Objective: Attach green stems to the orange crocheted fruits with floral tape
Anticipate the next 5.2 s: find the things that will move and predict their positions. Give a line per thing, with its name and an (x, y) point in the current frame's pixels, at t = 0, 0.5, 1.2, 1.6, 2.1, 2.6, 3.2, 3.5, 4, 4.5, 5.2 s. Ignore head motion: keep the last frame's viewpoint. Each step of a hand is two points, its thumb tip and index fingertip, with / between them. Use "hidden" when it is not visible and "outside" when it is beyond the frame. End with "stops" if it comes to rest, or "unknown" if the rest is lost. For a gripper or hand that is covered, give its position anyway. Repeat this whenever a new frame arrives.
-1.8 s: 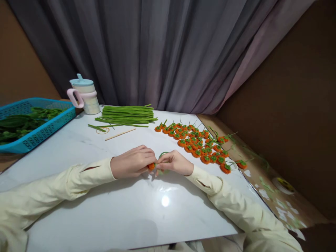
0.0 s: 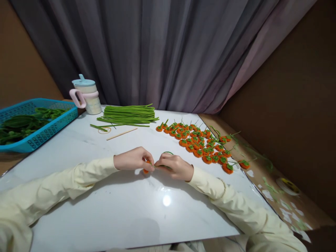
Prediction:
orange crocheted fruit with green stem: (147, 169) (148, 168) hidden hidden hidden hidden (146, 160) (144, 162) (141, 162) (144, 152) (144, 157)
green floral tape roll: (167, 156) (167, 156) hidden hidden (168, 145) (166, 145) (163, 146) (163, 147) stops
left hand: (154, 170)/(153, 171) (156, 166)/(154, 167) (152, 146)/(153, 149) (153, 146)/(152, 149) (153, 151)/(150, 152) (148, 154)/(145, 156) (152, 158)/(150, 158) (151, 162)/(149, 161) (148, 162)/(145, 164) (149, 157)/(148, 153) (146, 161)/(143, 162)
right hand: (157, 167)/(154, 168) (158, 165)/(156, 167) (157, 148)/(154, 149) (156, 145)/(154, 147) (150, 150)/(154, 150) (148, 159)/(151, 155) (152, 157)/(152, 157) (150, 159)/(151, 160) (152, 160)/(149, 162) (150, 153)/(151, 157) (147, 161)/(147, 160)

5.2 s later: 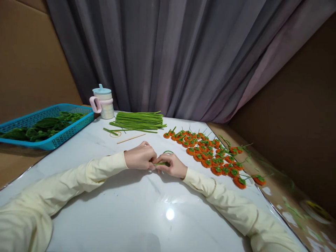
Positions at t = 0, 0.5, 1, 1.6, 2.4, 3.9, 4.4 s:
orange crocheted fruit with green stem: (152, 162) (144, 168) (151, 163) hidden hidden hidden hidden
left hand: (153, 166)/(150, 168) (150, 172)/(150, 170) (153, 168)/(150, 165) (149, 161)/(148, 166) (155, 153)/(154, 157) (150, 161)/(147, 167) (150, 158)/(149, 164)
right hand: (154, 167)/(154, 166) (158, 171)/(153, 171) (159, 165)/(156, 166) (157, 163)/(154, 163) (159, 160)/(157, 161) (157, 165)/(153, 165) (157, 163)/(154, 163)

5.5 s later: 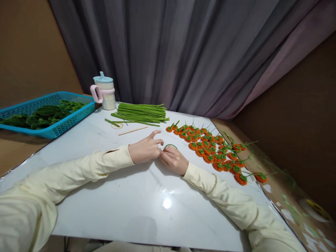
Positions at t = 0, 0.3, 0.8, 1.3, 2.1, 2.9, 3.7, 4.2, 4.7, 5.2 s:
left hand: (156, 149)/(154, 155) (155, 151)/(150, 157) (155, 149)/(151, 154) (153, 148)/(153, 154) (154, 153)/(149, 158) (156, 149)/(152, 153) (158, 150)/(152, 154) (152, 149)/(159, 150) (152, 154)/(159, 150) (153, 147)/(164, 146)
right hand: (161, 155)/(160, 158) (160, 155)/(159, 156) (162, 155)/(158, 154) (161, 153)/(159, 153) (161, 156)/(156, 153) (161, 154)/(158, 152) (163, 153)/(158, 151) (162, 151)/(159, 151) (164, 156)/(157, 153) (162, 151)/(159, 151)

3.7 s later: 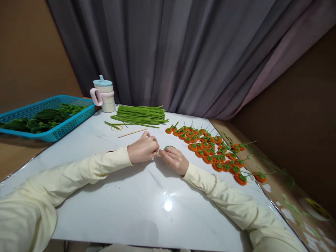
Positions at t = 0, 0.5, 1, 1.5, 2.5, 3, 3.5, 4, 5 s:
left hand: (157, 152)/(152, 155) (151, 150)/(159, 152) (152, 156)/(158, 151) (153, 149)/(163, 147) (157, 153)/(163, 148) (152, 151)/(162, 151) (153, 151)/(164, 150) (149, 153)/(166, 151) (157, 151)/(167, 145)

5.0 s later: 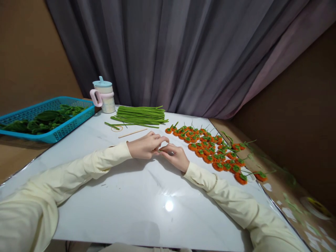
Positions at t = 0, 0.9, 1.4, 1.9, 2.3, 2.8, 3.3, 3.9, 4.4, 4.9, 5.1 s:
right hand: (160, 151)/(159, 153) (160, 154)/(158, 156) (160, 157)/(156, 157) (160, 158)/(155, 157) (161, 159)/(156, 157) (161, 157)/(155, 155) (161, 155)/(159, 157) stops

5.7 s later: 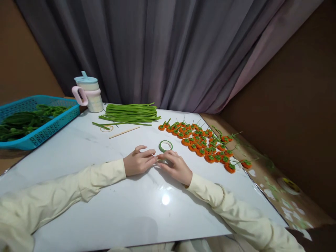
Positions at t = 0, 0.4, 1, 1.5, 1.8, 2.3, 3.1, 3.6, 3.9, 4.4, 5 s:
left hand: (151, 159)/(157, 162) (153, 160)/(156, 163) (158, 160)/(154, 167) (158, 163)/(156, 161) (154, 159)/(155, 163) (158, 160)/(155, 166) (157, 161)/(158, 163) (152, 158)/(157, 163) (157, 160)/(156, 165) (162, 165)/(158, 165) (154, 158)/(158, 162)
right hand: (157, 163)/(156, 158) (161, 160)/(158, 160) (166, 161)/(160, 162) (162, 161)/(159, 163) (157, 164)/(157, 164) (162, 160)/(160, 163) (161, 162)/(159, 163) (160, 162)/(158, 162) (164, 161)/(159, 163) (167, 162)/(160, 165) (165, 158)/(159, 159)

